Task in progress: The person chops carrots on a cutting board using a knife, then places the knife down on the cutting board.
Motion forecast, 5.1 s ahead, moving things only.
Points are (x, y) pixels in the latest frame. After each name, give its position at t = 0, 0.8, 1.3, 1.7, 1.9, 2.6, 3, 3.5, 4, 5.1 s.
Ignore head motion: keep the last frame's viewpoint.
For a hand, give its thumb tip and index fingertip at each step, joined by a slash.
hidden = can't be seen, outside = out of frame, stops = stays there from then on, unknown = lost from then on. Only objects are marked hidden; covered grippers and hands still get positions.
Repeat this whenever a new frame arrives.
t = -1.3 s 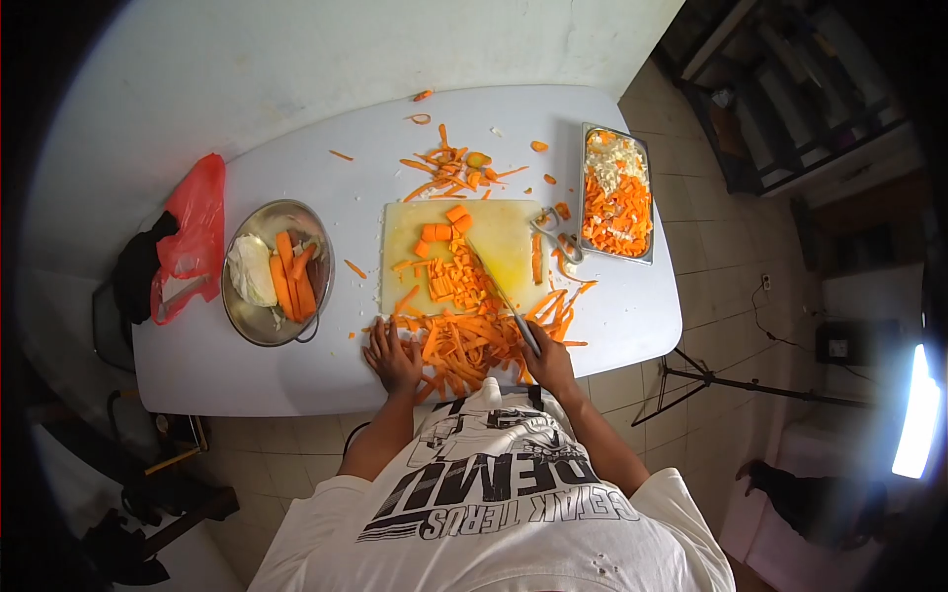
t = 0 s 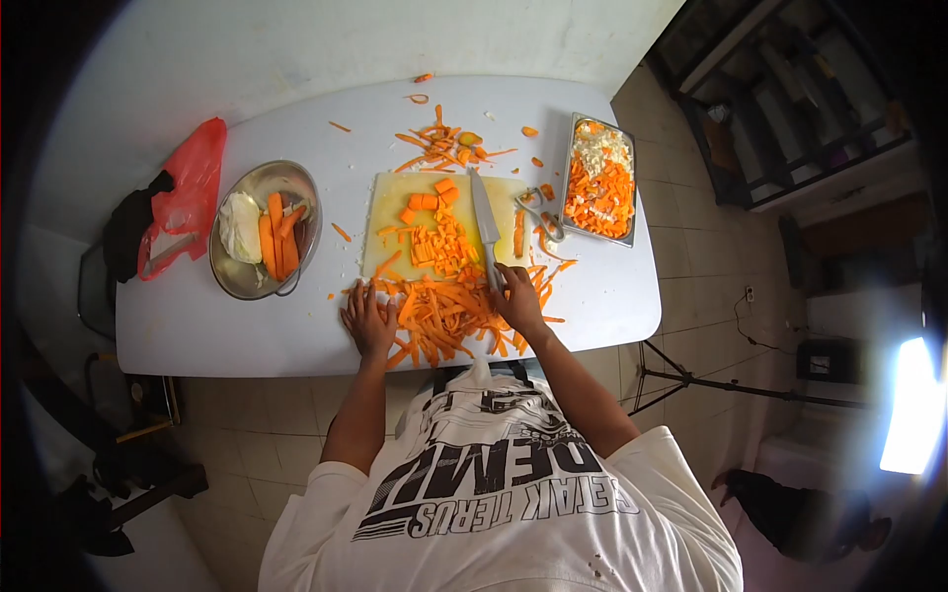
left hand: (389, 303)/(371, 286) (355, 273)/(358, 268) (353, 261)/(370, 265) (364, 255)/(381, 264) (370, 259)/(387, 266) (397, 263)/(410, 275) (421, 274)/(431, 285) (436, 269)/(443, 282) (447, 272)/(454, 283) (455, 285)/(461, 294)
right hand: (495, 292)/(499, 266) (502, 354)/(508, 333) (512, 343)/(510, 332) (516, 348)/(514, 340) (521, 359)/(518, 351) (533, 356)/(527, 350) (535, 349)/(529, 343) (544, 345)/(538, 339) (640, 270)/(635, 257) (510, 330)/(499, 314)

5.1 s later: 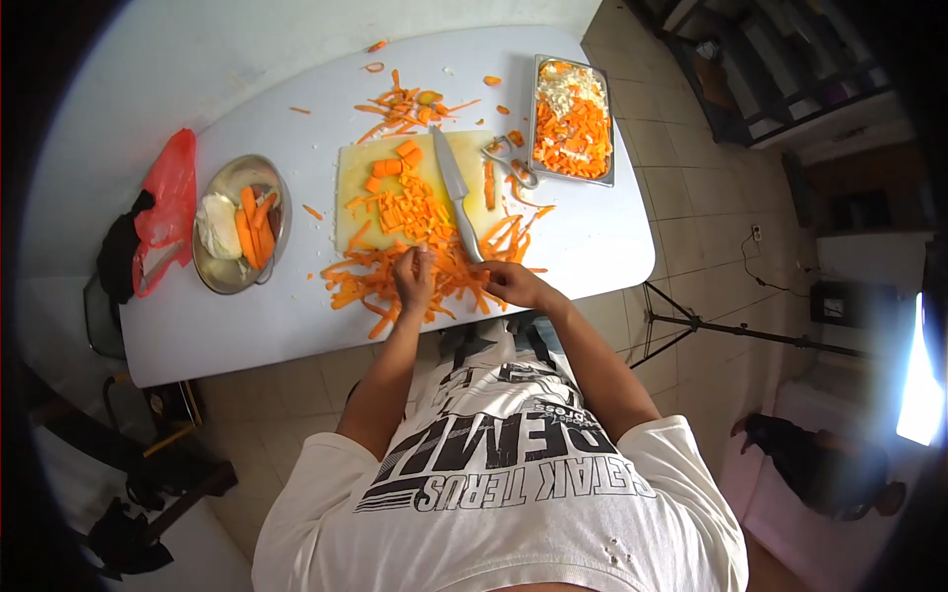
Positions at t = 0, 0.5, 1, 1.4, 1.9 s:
left hand: (422, 246)/(431, 255) (428, 325)/(439, 325) (500, 301)/(493, 302) (481, 230)/(463, 223) (504, 206)/(501, 210)
right hand: (485, 287)/(472, 270) (597, 290)/(589, 292) (629, 267)/(621, 269) (616, 255)/(608, 259) (616, 220)/(614, 229)

